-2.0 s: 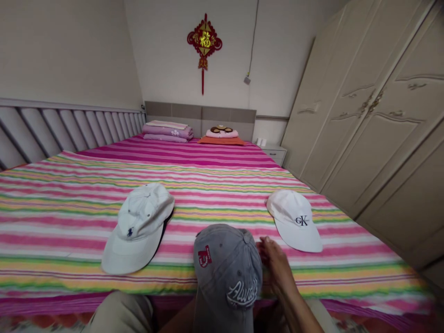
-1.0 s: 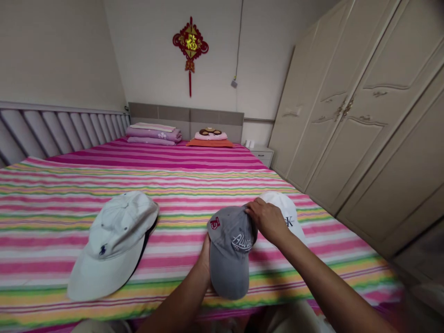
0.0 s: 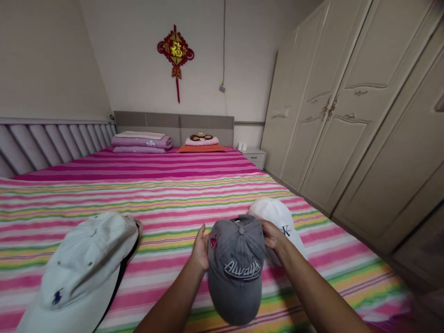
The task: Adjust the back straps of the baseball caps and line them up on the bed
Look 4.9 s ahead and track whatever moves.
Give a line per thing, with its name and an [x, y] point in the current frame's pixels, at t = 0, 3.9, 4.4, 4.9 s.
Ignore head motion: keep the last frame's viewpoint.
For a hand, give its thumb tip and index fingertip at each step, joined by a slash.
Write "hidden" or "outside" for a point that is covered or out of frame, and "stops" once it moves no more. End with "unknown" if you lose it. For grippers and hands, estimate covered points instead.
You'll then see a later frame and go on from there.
gray "Always" baseball cap: [237, 266] hidden [241, 240] [241, 240]
left hand: [213, 226]/[223, 231] [234, 191]/[233, 192] [216, 209]/[217, 212] unknown

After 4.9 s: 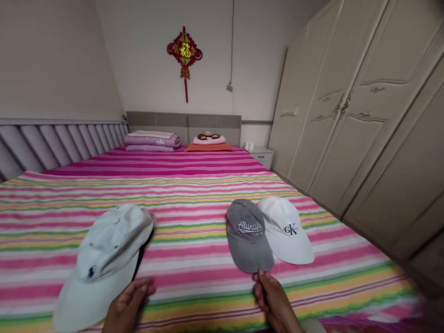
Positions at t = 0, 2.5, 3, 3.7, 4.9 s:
white Polo baseball cap: [108, 259] [171, 273] [188, 306] [196, 314] outside
right hand: [259, 267]/[255, 277] [214, 285]/[190, 289] [206, 269]/[197, 265] [218, 307]/[210, 295] [231, 330]/[223, 324]

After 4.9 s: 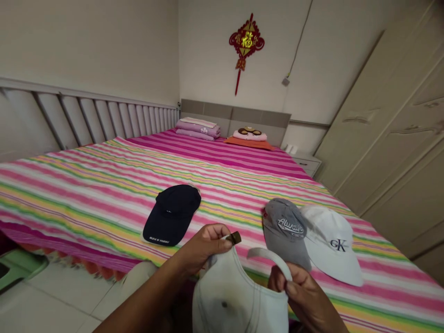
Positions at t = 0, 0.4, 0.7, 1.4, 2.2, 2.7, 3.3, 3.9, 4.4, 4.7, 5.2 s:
white Polo baseball cap: [234, 298] [232, 301] [230, 307] [231, 316] [227, 314] [229, 321] [230, 325] [231, 328] [231, 329] stops
left hand: [231, 244]/[231, 240] [238, 245]/[247, 228] [250, 255]/[250, 239] [245, 247]/[252, 244] [242, 249]/[249, 241] [244, 258]/[258, 241] [248, 266]/[263, 243] [251, 268]/[262, 249] [252, 275]/[264, 254] [248, 270]/[258, 244] [250, 276]/[257, 244]
right hand: [289, 286]/[278, 282] [309, 277]/[298, 275] [301, 284]/[286, 285] [278, 263]/[278, 282] [262, 267]/[265, 284] [261, 258]/[269, 278] [264, 261]/[273, 276] [263, 263]/[268, 275] [260, 262]/[265, 280] [263, 265]/[266, 282] [261, 267]/[263, 283]

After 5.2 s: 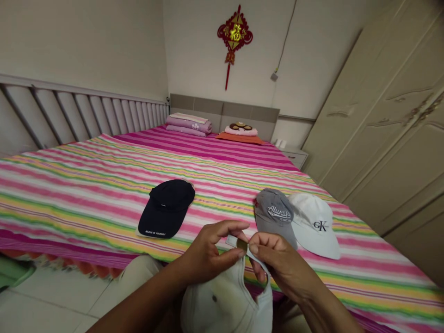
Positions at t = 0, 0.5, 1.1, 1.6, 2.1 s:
white Polo baseball cap: [223, 297] [224, 296] [224, 297] [222, 294] [237, 302]
left hand: [241, 252]/[247, 225] [243, 253]/[247, 225] [239, 241]/[243, 220] [227, 233]/[228, 237] [233, 234]/[233, 243]
right hand: [251, 243]/[253, 258] [250, 244]/[252, 260] [245, 239]/[249, 252] [249, 241]/[241, 257] [264, 242]/[268, 260]

